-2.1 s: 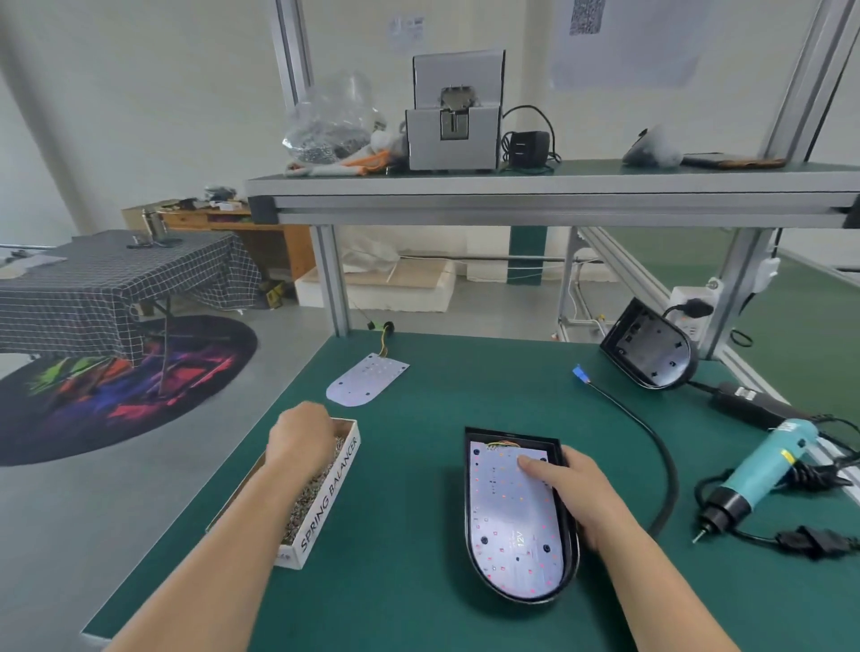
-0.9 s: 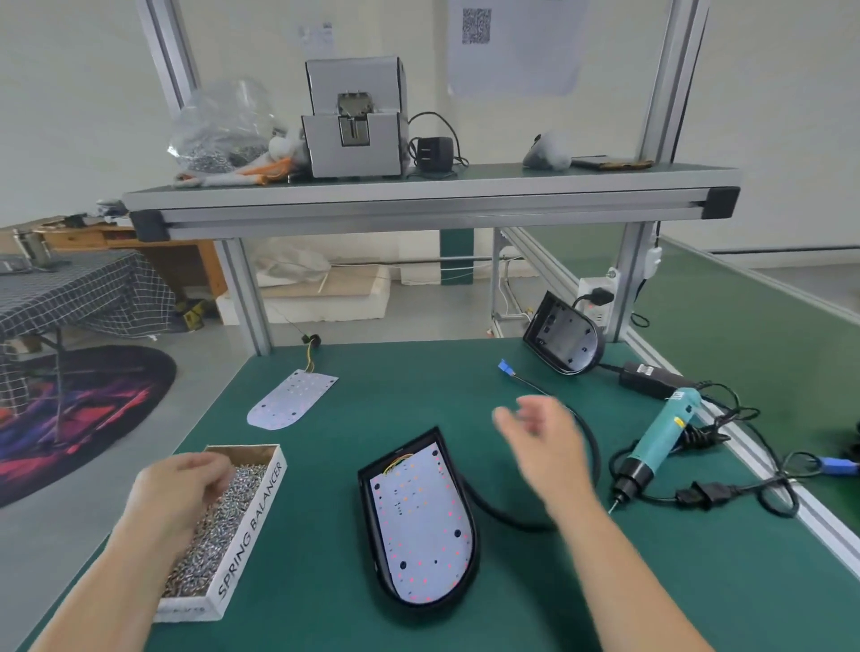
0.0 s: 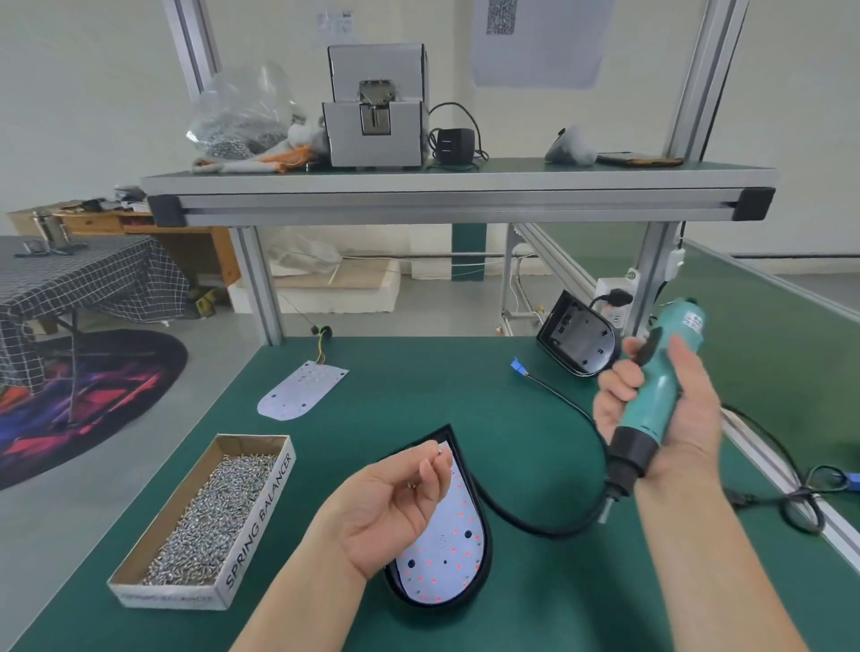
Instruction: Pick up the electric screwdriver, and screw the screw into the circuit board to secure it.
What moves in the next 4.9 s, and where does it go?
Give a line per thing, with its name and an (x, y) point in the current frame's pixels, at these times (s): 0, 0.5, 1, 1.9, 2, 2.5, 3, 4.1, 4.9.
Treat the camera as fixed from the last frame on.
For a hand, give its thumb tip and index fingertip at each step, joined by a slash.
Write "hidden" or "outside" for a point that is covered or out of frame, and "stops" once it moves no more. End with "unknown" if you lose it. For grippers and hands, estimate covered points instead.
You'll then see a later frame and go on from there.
black casing with fitted LED board: (443, 530) (443, 530) (443, 530) (443, 530) (443, 530) (450, 516) (464, 514) stops
teal electric screwdriver: (654, 394) (605, 343) (617, 348) (618, 353) (617, 351) (574, 335) (535, 359) (539, 363) (552, 365)
small silver screw: (441, 449) (444, 453) (453, 456) (450, 450) (450, 448) (476, 446) hidden hidden hidden
left hand: (442, 456)/(450, 452) (449, 468)/(456, 464) (451, 476)/(462, 456) (436, 455)/(450, 449) (429, 456)/(440, 455) (440, 492)/(405, 510) (445, 495)/(442, 488) stops
right hand: (665, 333)/(628, 345) (558, 308)/(577, 325) (564, 317)/(578, 336) (573, 323)/(590, 340) (570, 318)/(588, 340) (531, 317)/(538, 327) (501, 351)/(514, 373) (505, 355)/(518, 376) (513, 348)/(521, 373)

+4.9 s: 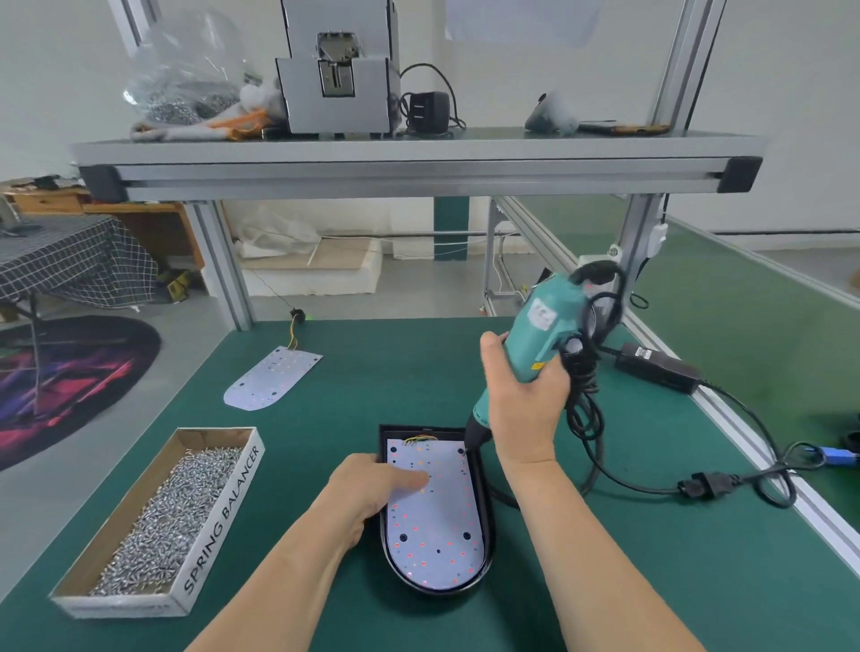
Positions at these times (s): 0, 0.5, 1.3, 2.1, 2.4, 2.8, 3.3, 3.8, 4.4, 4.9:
black casing with fitted LED board: (435, 509) (399, 530) (399, 530) (399, 530) (399, 530) (399, 530) (399, 530) (399, 530) (451, 501) (461, 497)
teal electric screwdriver: (529, 350) (612, 413) (604, 452) (600, 450) (598, 446) (598, 436) (595, 413) (585, 414) (551, 403) (561, 404)
left hand: (427, 481)/(417, 478) (353, 488)/(348, 493) (389, 520)/(405, 531) (403, 546)/(419, 536) (415, 546)/(428, 543) (424, 539)/(439, 533) (360, 497)/(385, 521) (406, 526)/(417, 541) (436, 496)/(390, 500) (438, 490)/(431, 487)
right hand: (489, 332)/(498, 358) (580, 374)/(584, 401) (569, 400)/(582, 431) (561, 396)/(576, 424) (557, 398)/(573, 427) (558, 390)/(574, 418) (548, 371)/(563, 397) (542, 370)/(552, 396) (505, 388)/(516, 408) (518, 385)/(526, 406)

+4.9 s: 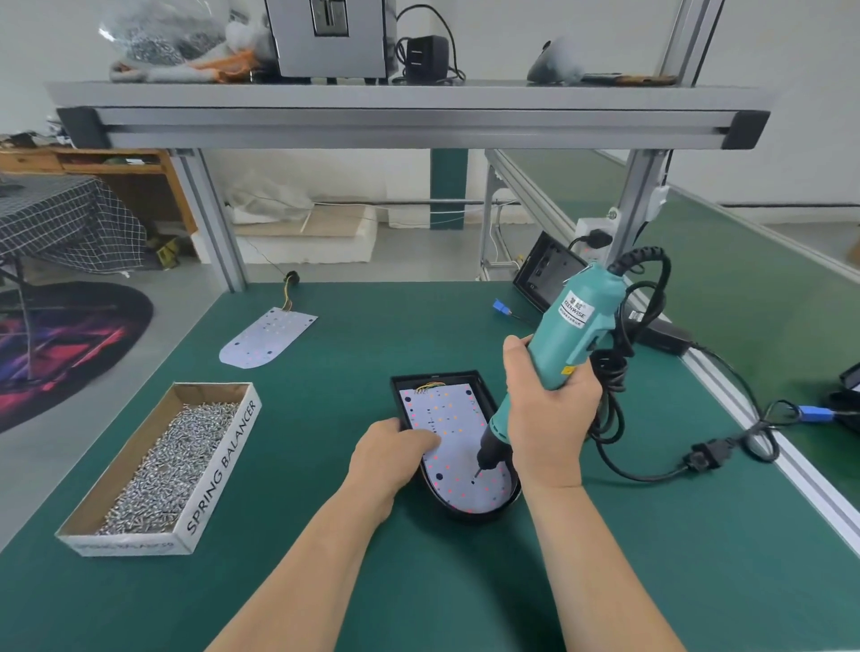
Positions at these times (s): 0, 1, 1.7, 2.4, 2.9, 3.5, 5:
black casing with fitted LED board: (456, 444) (454, 455) (425, 493) (425, 493) (425, 493) (425, 493) (439, 497)
teal electric screwdriver: (555, 355) (551, 368) (565, 367) (560, 355) (558, 358) (551, 365) (437, 306)
left hand: (433, 441)/(426, 440) (429, 453)/(429, 453) (366, 454)/(380, 443) (394, 465)/(414, 445) (395, 463)/(412, 448) (403, 446)/(412, 425) (431, 465)/(429, 460)
right hand: (513, 336)/(520, 358) (501, 347)/(509, 374) (543, 323)/(545, 352) (540, 305)/(538, 334) (536, 313)/(531, 342) (536, 326)/(546, 350) (413, 305)/(440, 337)

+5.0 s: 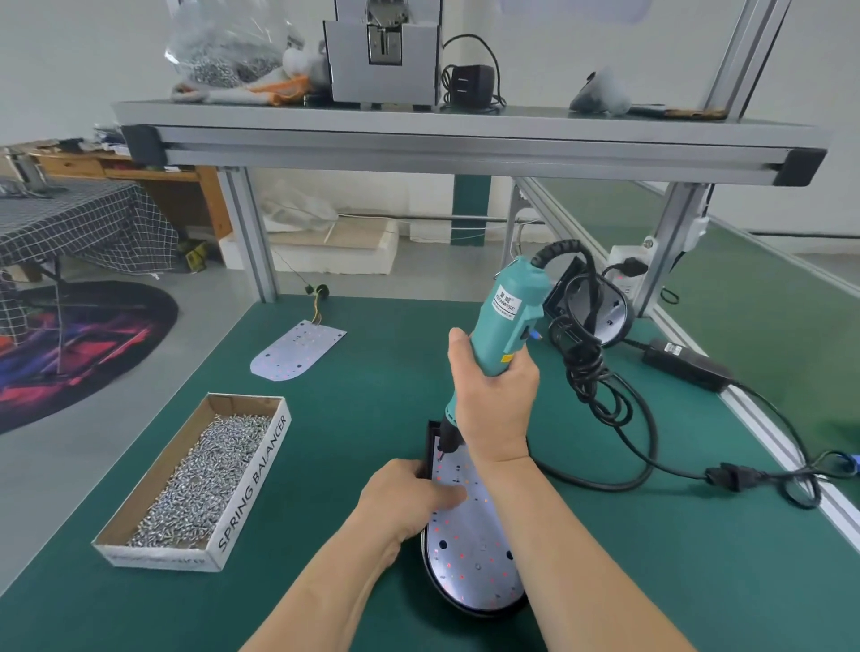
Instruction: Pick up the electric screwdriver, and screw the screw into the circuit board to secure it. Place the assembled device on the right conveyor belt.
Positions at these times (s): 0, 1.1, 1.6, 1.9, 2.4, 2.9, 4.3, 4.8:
black casing with fitted LED board: (470, 530) (475, 503) (485, 487) (544, 486) (758, 441) outside outside outside
teal electric screwdriver: (494, 341) (747, 448) (753, 474) stops
left hand: (464, 495)/(460, 488) (452, 481)/(451, 478) (450, 458)/(451, 470) (495, 456)/(480, 475) (479, 476)/(493, 480) (470, 499)/(497, 485) (394, 457)/(426, 436) unknown
right hand: (455, 331)/(481, 366) (695, 448)/(740, 421) (617, 448)/(625, 450) (562, 448)/(584, 472) (734, 431)/(757, 455) outside outside (631, 343)/(643, 324)

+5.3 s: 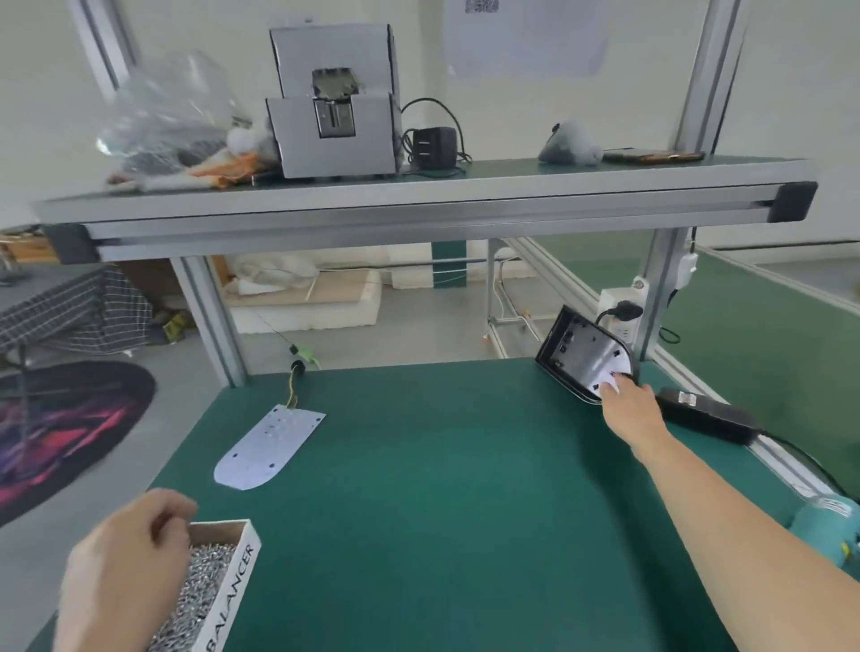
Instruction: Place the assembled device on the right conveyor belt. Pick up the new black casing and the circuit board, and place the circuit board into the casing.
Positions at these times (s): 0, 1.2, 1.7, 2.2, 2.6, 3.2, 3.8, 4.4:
white LED circuit board with cable: (269, 446) (346, 477) outside outside (339, 609) (391, 566) (398, 558) (398, 551)
empty black casing: (585, 355) (517, 626) outside stops
left hand: (168, 527)/(193, 517) (329, 489)/(341, 470) outside outside/(404, 630) (376, 595)/(414, 568) (386, 591)/(417, 553) (397, 591)/(421, 550) (391, 580)/(417, 532)
right hand: (606, 386)/(608, 379) (559, 499)/(528, 495) (563, 521)/(606, 468) outside (681, 568)/(605, 508) (643, 439)/(633, 476) (547, 567)/(559, 610) (547, 580)/(575, 619)

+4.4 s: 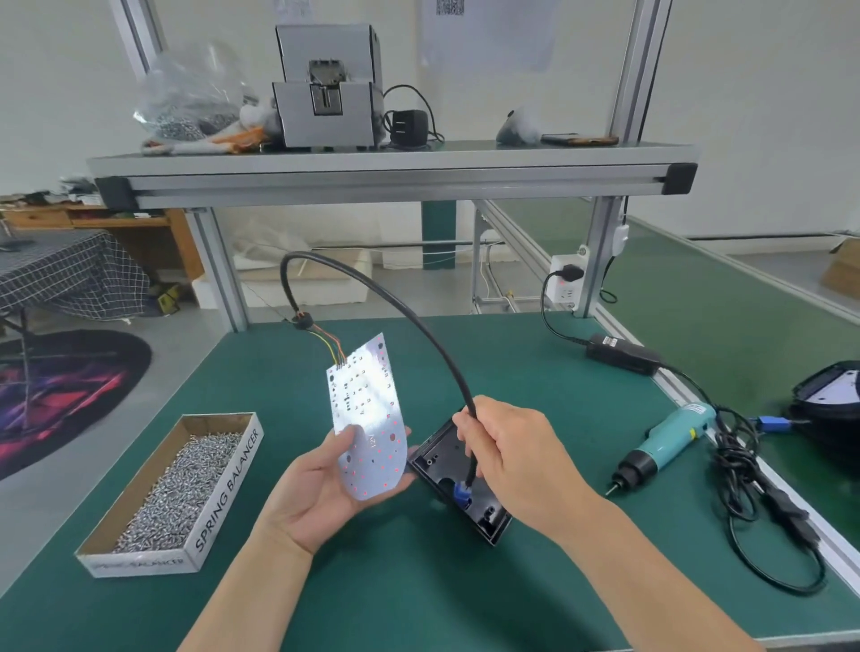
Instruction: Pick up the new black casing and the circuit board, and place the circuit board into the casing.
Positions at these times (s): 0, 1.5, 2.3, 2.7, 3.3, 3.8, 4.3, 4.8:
white LED circuit board with cable: (368, 419) (394, 426) (365, 435) (351, 451) (369, 472) (338, 437) (350, 438) (362, 455)
empty black casing: (457, 480) (470, 446) (416, 444) (402, 459) (441, 436) (396, 393) (405, 416) (378, 335)
left hand: (361, 431)/(383, 413) (379, 433)/(399, 409) (345, 426)/(373, 406) (335, 450)/(359, 428) (369, 463)/(390, 449) (326, 405)/(358, 393) (342, 405)/(370, 399) (372, 425)/(390, 429)
right hand: (459, 411)/(479, 440) (471, 386)/(487, 390) (467, 383)/(462, 416) (463, 323)/(468, 345) (392, 305)/(394, 294) (406, 353)/(406, 352) (406, 360)/(420, 326) (426, 379)/(437, 366)

